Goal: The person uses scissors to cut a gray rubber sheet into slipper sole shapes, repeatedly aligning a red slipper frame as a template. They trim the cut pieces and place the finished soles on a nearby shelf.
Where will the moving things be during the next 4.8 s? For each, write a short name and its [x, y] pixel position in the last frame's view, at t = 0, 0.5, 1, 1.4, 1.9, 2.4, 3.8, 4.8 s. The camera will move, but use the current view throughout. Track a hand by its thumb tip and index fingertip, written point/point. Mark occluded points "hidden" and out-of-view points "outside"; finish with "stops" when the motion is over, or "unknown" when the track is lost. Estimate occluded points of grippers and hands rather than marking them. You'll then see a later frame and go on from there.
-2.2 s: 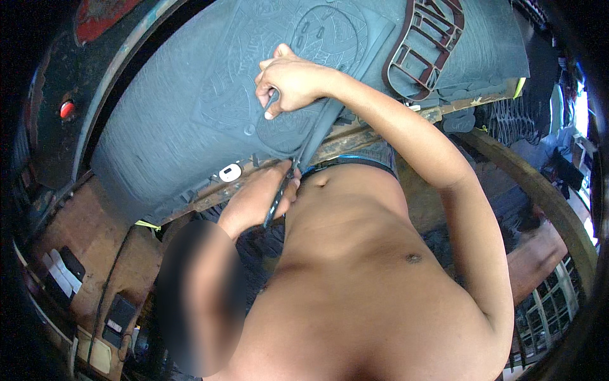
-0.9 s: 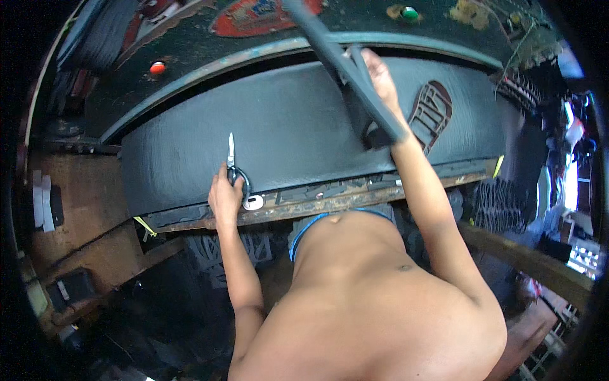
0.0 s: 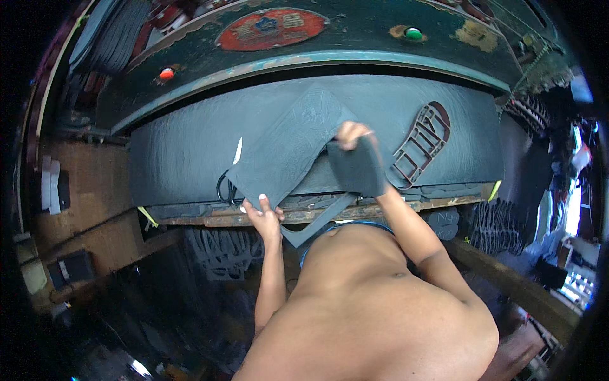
black-handled scissors: [231, 174] [231, 174] [231, 174] [231, 174] [231, 174] [231, 174] [232, 222] [283, 159]
gray rubber sheet with cutout: [304, 157] [304, 160] [320, 164] [323, 170] [308, 155] [304, 161] [316, 173] [313, 179]
gray rubber slipper sole: [357, 167] [432, 157] [303, 182] [335, 137] outside outside hidden hidden
left hand: [262, 195]/[253, 192] [264, 192]/[246, 186] [283, 206]/[273, 180] [291, 187]/[278, 162] [247, 7]/outside outside [247, 226]/[236, 219] [288, 166]/[294, 160]
right hand: [361, 138]/[347, 154] [466, 126]/[434, 143] [312, 182]/[309, 167] [357, 169]/[360, 156] [339, 207]/[326, 192] [334, 198]/[324, 190] [307, 136]/[305, 113] [295, 132]/[301, 122]

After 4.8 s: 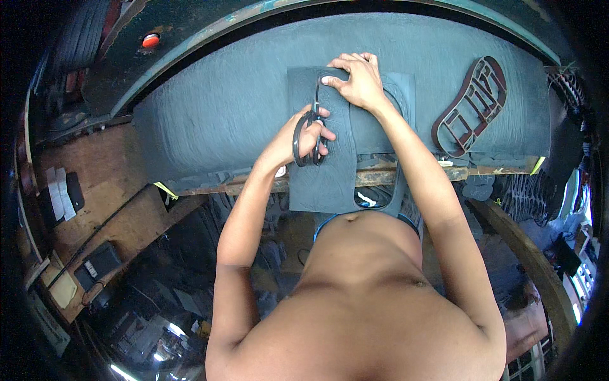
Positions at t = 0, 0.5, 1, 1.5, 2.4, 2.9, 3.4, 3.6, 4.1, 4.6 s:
black-handled scissors: [314, 118] [313, 107] [299, 135] [197, 238] [327, 116] [337, 100] [336, 99] [336, 89] [267, 135] [218, 129]
gray rubber sheet with cutout: [349, 136] [350, 136] [352, 131] [316, 72] [319, 114] [313, 123] [316, 124] [317, 128] [322, 112] [344, 73]
left hand: [319, 123]/[325, 115] [323, 108]/[327, 105] [313, 131]/[320, 123] [206, 219]/[205, 202] [334, 117]/[342, 110] [342, 105]/[349, 100] [342, 102]/[350, 100] [345, 90]/[351, 91] [282, 124]/[284, 105] [230, 129]/[216, 122]
right hand: [325, 80]/[330, 68] [326, 82]/[331, 71] [325, 79]/[330, 65] [384, 36]/[379, 21] [354, 66]/[362, 41] [348, 73]/[348, 55] [349, 72]/[350, 57] [349, 72]/[350, 60] [356, 56]/[372, 29] [288, 164]/[268, 155]

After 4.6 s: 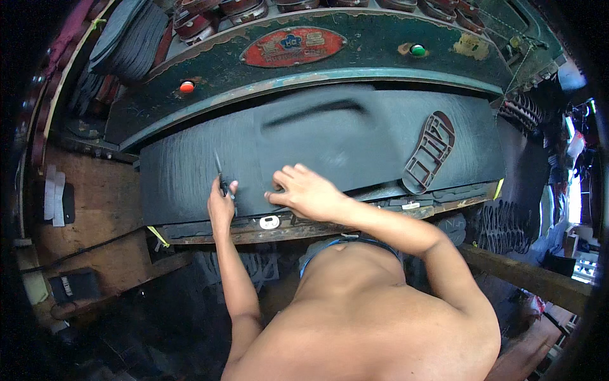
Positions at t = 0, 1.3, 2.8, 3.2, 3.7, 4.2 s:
gray rubber sheet with cutout: [328, 141] [316, 160] stops
red metal slipper frame: [429, 152] [355, 140] [326, 175] stops
left hand: [233, 183]/[220, 176] [255, 177]/[245, 156] [275, 202]/[265, 195] [274, 201]/[265, 194] [275, 202]/[264, 194] [284, 208]/[261, 193]
right hand: [288, 205]/[272, 197] [384, 172]/[385, 166] [357, 200]/[379, 168] [358, 200]/[380, 169] [357, 200]/[380, 168] [364, 199]/[386, 170]

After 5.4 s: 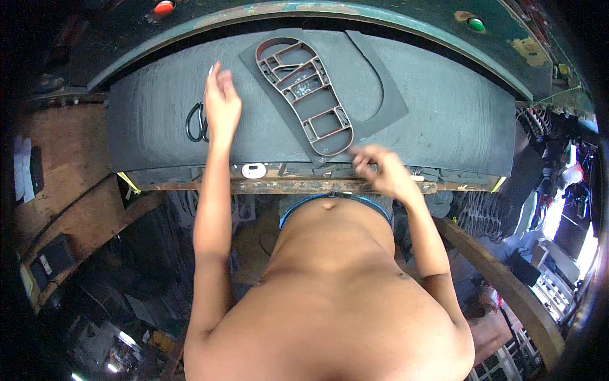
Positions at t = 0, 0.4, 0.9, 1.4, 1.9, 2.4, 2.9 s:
left hand: [231, 83]/[222, 68] [278, 132]/[282, 117] [288, 148]/[285, 114] [294, 152]/[290, 119] [294, 155]/[289, 122] [278, 132]/[275, 107] [137, 30]/[109, 27]
right hand: [360, 172]/[354, 147] [353, 148]/[362, 126] [337, 134]/[341, 82] [338, 136]/[333, 79] [338, 137]/[332, 78] [352, 107]/[351, 66] [491, 38]/[529, 44]

